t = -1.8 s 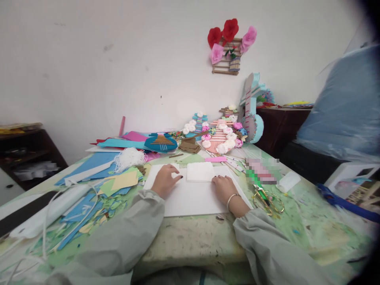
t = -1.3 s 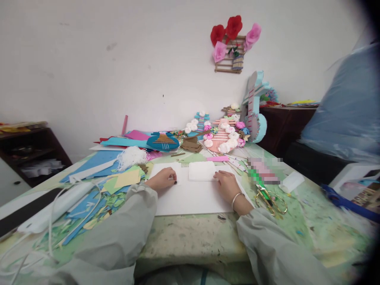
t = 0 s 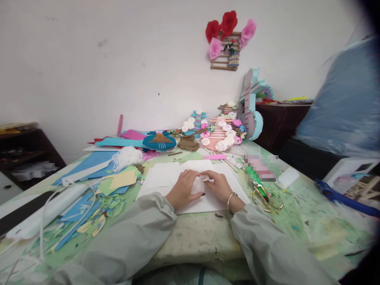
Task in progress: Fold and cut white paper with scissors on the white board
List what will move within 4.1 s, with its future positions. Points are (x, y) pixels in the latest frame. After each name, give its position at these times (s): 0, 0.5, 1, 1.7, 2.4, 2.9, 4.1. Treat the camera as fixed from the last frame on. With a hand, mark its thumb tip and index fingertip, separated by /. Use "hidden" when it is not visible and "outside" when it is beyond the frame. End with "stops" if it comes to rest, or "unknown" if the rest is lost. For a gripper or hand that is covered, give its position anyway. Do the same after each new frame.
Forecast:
white tissue paper sheet: (198, 183) (200, 175) (201, 171) stops
left hand: (200, 190)/(202, 179) (196, 187)/(199, 176) (191, 177)/(196, 177) (191, 180)/(195, 181) (189, 176)/(189, 180) (188, 176)/(187, 179) (189, 173)/(186, 175)
right hand: (209, 181)/(201, 175) (214, 176)/(210, 173) (216, 178)/(210, 173) (218, 178)/(211, 173) (217, 177)/(216, 176) stops

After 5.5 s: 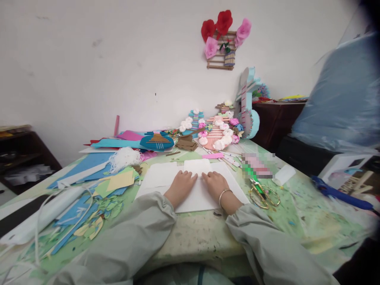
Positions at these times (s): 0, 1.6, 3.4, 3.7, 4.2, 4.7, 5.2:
left hand: (192, 181)/(196, 177) (186, 182)/(189, 181) (191, 181)/(197, 176) (191, 183)/(197, 176) (176, 176)/(176, 178) (169, 187)/(168, 186) (165, 171)/(164, 172)

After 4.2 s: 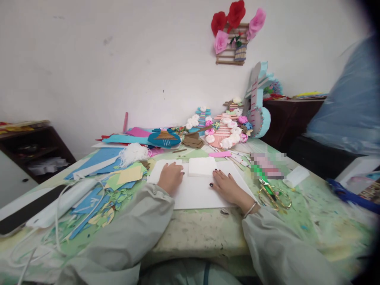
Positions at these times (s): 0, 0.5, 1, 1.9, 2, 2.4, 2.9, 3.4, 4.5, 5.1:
white tissue paper sheet: (163, 168) (165, 167) (166, 169) (163, 157) (176, 150) (205, 167) stops
left hand: (183, 173)/(183, 175) (176, 183)/(175, 182) (172, 167)/(171, 169) (170, 156)/(170, 157) (182, 156)/(183, 157) (210, 178)/(212, 175) (195, 175)/(190, 168) (200, 183)/(204, 173) (184, 171)/(193, 168) (186, 171)/(192, 171)
right hand: (211, 184)/(212, 173) (212, 183)/(212, 172) (212, 183)/(212, 172) (211, 183)/(208, 174) (210, 183)/(208, 174) (216, 178)/(209, 169) (215, 177)/(211, 177) (218, 174)/(215, 174) (219, 178)/(213, 179) (220, 177)/(216, 178)

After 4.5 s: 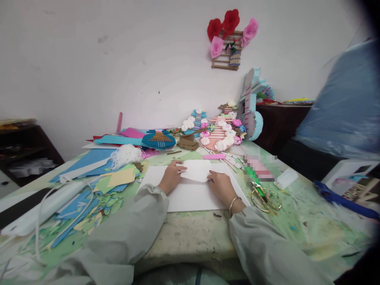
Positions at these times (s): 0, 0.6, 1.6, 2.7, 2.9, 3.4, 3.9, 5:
left hand: (178, 173)/(187, 170) (181, 173)/(186, 173) (185, 180)/(190, 178) (182, 177)/(181, 178) (182, 175)/(182, 178) (182, 177)/(180, 179) (182, 178)/(180, 178) (187, 183)/(190, 183)

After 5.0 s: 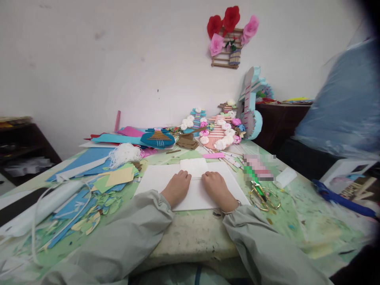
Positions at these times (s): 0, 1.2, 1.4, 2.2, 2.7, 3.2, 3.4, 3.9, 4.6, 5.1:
left hand: (187, 182)/(189, 182) (185, 183)/(188, 182) (184, 182)/(186, 183) (194, 184)/(196, 175) (191, 187)/(187, 175) (193, 185)/(192, 174) (193, 184)/(193, 176) (191, 186)/(188, 181) (192, 183)/(193, 182) (187, 183)/(185, 186)
right hand: (205, 181)/(204, 182) (207, 182)/(201, 177) (210, 181)/(204, 177) (198, 184)/(193, 177) (205, 181)/(205, 174) (205, 180)/(202, 172) (198, 183)/(193, 175) (209, 182)/(205, 175) (200, 182)/(195, 177) (212, 181)/(204, 183)

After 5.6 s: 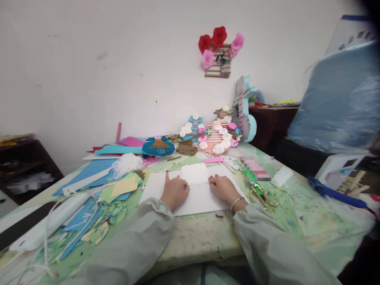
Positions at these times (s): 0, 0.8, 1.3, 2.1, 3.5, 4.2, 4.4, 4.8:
white tissue paper sheet: (195, 174) (195, 174) (196, 173) (197, 172) (203, 194) (185, 199) (184, 199) (184, 204)
gold-handled scissors: (261, 196) (261, 196) (261, 196) (257, 193) (213, 166) (200, 179) (200, 178) (196, 179)
left hand: (186, 186)/(186, 190) (183, 182)/(185, 183) (185, 181)/(189, 181) (183, 179)/(185, 178) (182, 167)/(184, 168) (187, 180)/(188, 180) (187, 179)/(187, 179) (187, 185)/(192, 180)
right hand: (214, 183)/(210, 187) (216, 180)/(213, 179) (209, 180)/(205, 183) (262, 195)/(262, 187) (210, 172)/(209, 167) (198, 187)/(198, 182) (198, 186)/(198, 182) (197, 189)/(197, 183)

